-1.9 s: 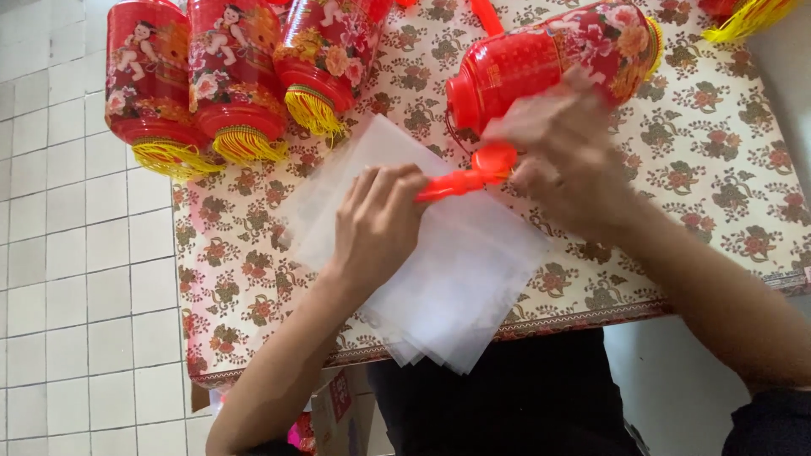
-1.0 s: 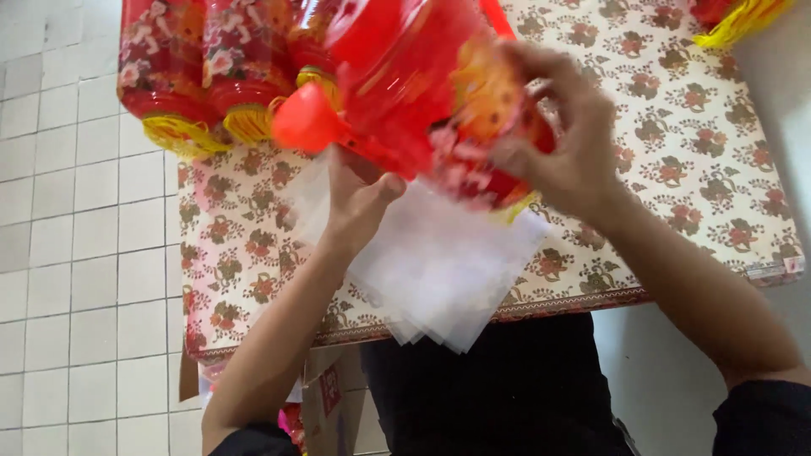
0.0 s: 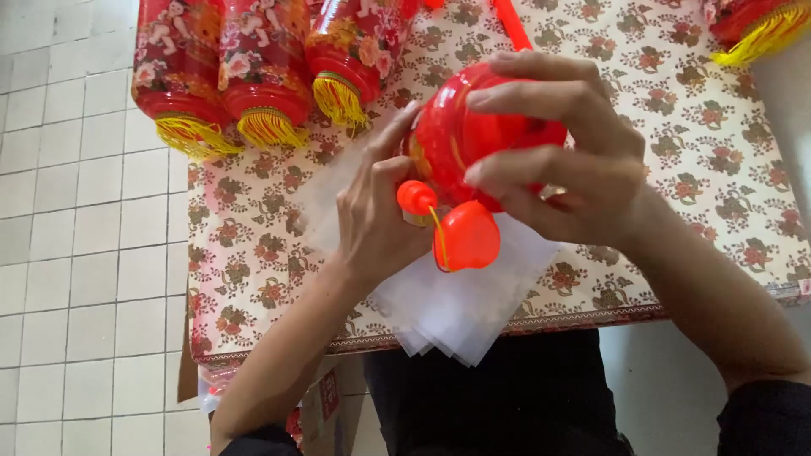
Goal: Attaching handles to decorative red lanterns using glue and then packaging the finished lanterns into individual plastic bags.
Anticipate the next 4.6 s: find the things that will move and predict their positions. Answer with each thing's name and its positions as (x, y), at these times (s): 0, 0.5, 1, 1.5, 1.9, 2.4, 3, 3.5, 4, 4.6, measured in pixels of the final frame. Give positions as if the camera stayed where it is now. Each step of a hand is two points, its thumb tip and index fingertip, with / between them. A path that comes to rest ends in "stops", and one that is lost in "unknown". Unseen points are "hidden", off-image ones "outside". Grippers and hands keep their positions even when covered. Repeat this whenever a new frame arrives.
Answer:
red lantern with yellow tassel and heart handle: (479, 137) (472, 137) (455, 148) (438, 147) (434, 156) (435, 158) (441, 160) (438, 157) (434, 141) (380, 133)
left hand: (452, 182)/(414, 166) (431, 243)/(370, 163) (377, 203)/(344, 109) (396, 192)/(382, 181) (376, 208)/(398, 135) (378, 169)/(382, 172) (393, 175)/(398, 171) (385, 168)/(388, 140) (424, 197)/(355, 90) (404, 199)/(279, 62)
right hand: (479, 173)/(474, 171) (485, 142)/(485, 142) (453, 155)/(459, 163) (448, 164)/(456, 166) (452, 178)/(455, 137) (480, 154)/(479, 120) (490, 156)/(479, 115) (484, 154)/(476, 84) (470, 194)/(483, 47) (500, 67)/(500, 17)

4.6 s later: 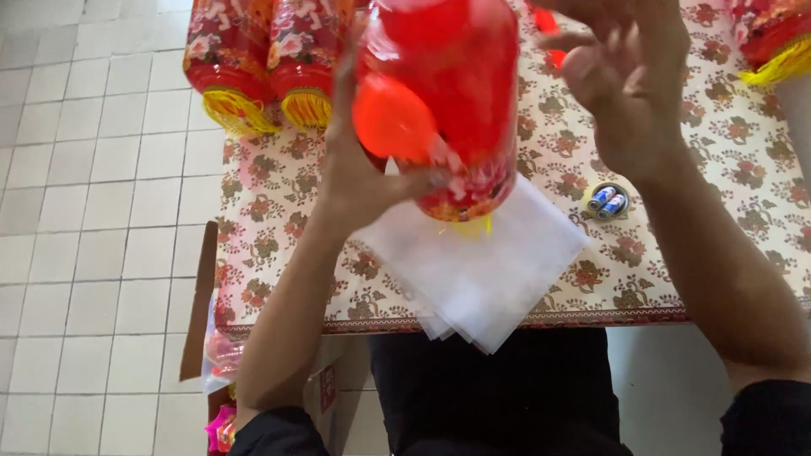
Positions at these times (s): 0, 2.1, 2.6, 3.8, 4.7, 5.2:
red lantern with yellow tassel and heart handle: (444, 108) (451, 199) (389, 206) (435, 207) (438, 198) (434, 190)
clear plastic bag: hidden (731, 63) (587, 103) (575, 113) (595, 122) (606, 126)
left hand: (452, 178)/(354, 33) (457, 182)/(448, 129) (378, 219)/(401, 132) (453, 185)/(435, 146) (417, 155)/(428, 127) (413, 260)/(386, 179)
right hand: (564, 54)/(573, 5) (794, 23)/(785, 23) (573, 128)/(569, 114) (511, 194)/(506, 177) (508, 171)/(509, 157) (507, 169)/(510, 156)

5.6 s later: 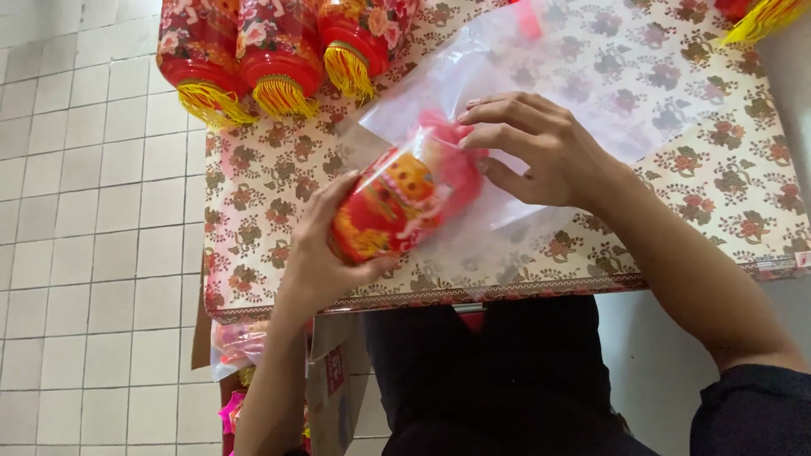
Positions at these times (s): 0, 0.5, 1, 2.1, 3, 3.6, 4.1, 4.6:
red lantern with yellow tassel and heart handle: (408, 193) (430, 203) (430, 203) (440, 187) (485, 152) (496, 149) (488, 162) (515, 154)
clear plastic bag: (545, 108) (536, 122) (535, 124) (553, 128) (549, 129) (567, 116) (565, 116) (566, 122)
left hand: (397, 268)/(355, 174) (417, 291)/(374, 187) (353, 243)/(360, 202) (382, 196)/(353, 149) (392, 173)/(363, 123) (404, 189)/(351, 139) (437, 216)/(419, 210) (432, 215)/(426, 182)
right hand: (472, 160)/(461, 147) (467, 195)/(447, 175) (467, 188)/(446, 169) (475, 197)/(459, 145) (432, 232)/(451, 165) (479, 178)/(476, 142) (474, 156)/(459, 126) (417, 108)/(418, 56)

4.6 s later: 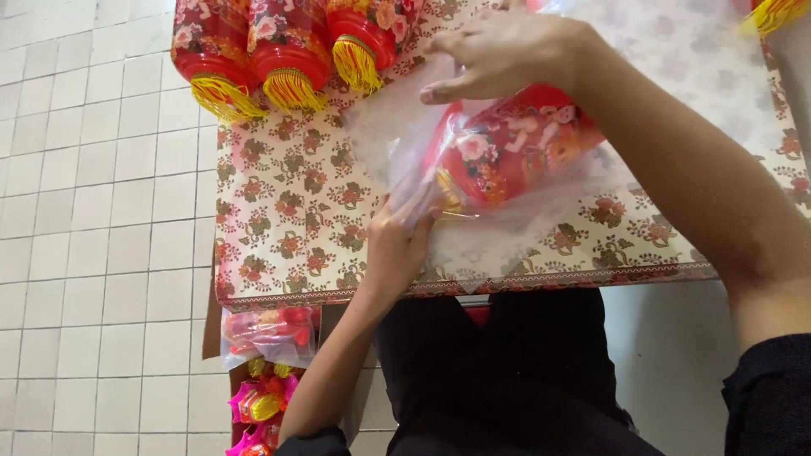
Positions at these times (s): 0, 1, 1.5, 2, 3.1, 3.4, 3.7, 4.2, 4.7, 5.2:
red lantern with yellow tassel and heart handle: (520, 146) (531, 123) (565, 58) (481, 146) (453, 172) (459, 167) (455, 161) (462, 158) (464, 172) (468, 175)
clear plastic bag: (570, 114) (535, 100) (539, 51) (523, 154) (478, 114) (472, 117) (467, 116) (479, 111) (490, 145) (481, 152)
left hand: (437, 206)/(432, 174) (462, 211)/(426, 200) (380, 52)/(379, 61) (360, 26)/(358, 26) (344, 65)/(360, 68) (339, 64)/(358, 76) (335, 68)/(347, 73) (335, 68)/(339, 73) (343, 96)/(346, 90) (347, 119)/(357, 107)

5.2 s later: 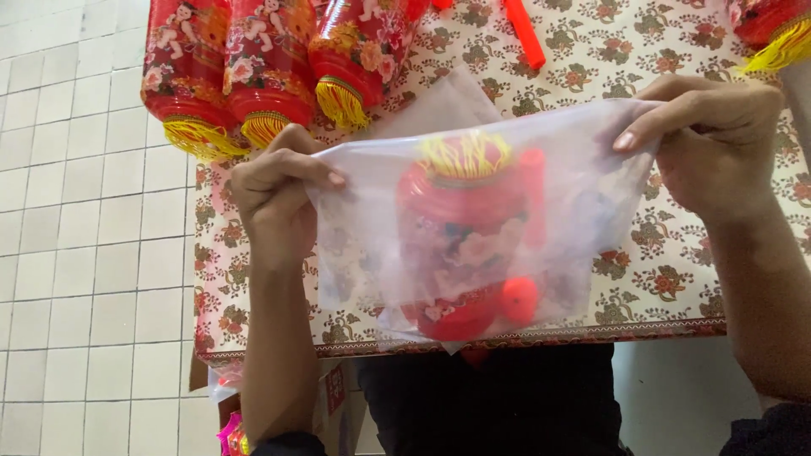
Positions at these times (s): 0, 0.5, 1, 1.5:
red lantern with yellow tassel and heart handle: (461, 241) (455, 223) (468, 216) (475, 214)
clear plastic bag: (475, 215) (475, 207) (482, 200) (485, 194)
left hand: (327, 180)/(336, 173) (387, 181)/(339, 87) (405, 173)/(400, 129) (402, 190)/(404, 174)
right hand: (636, 121)/(622, 138) (574, 141)/(587, 81) (588, 102)/(649, 47) (607, 111)/(578, 159)

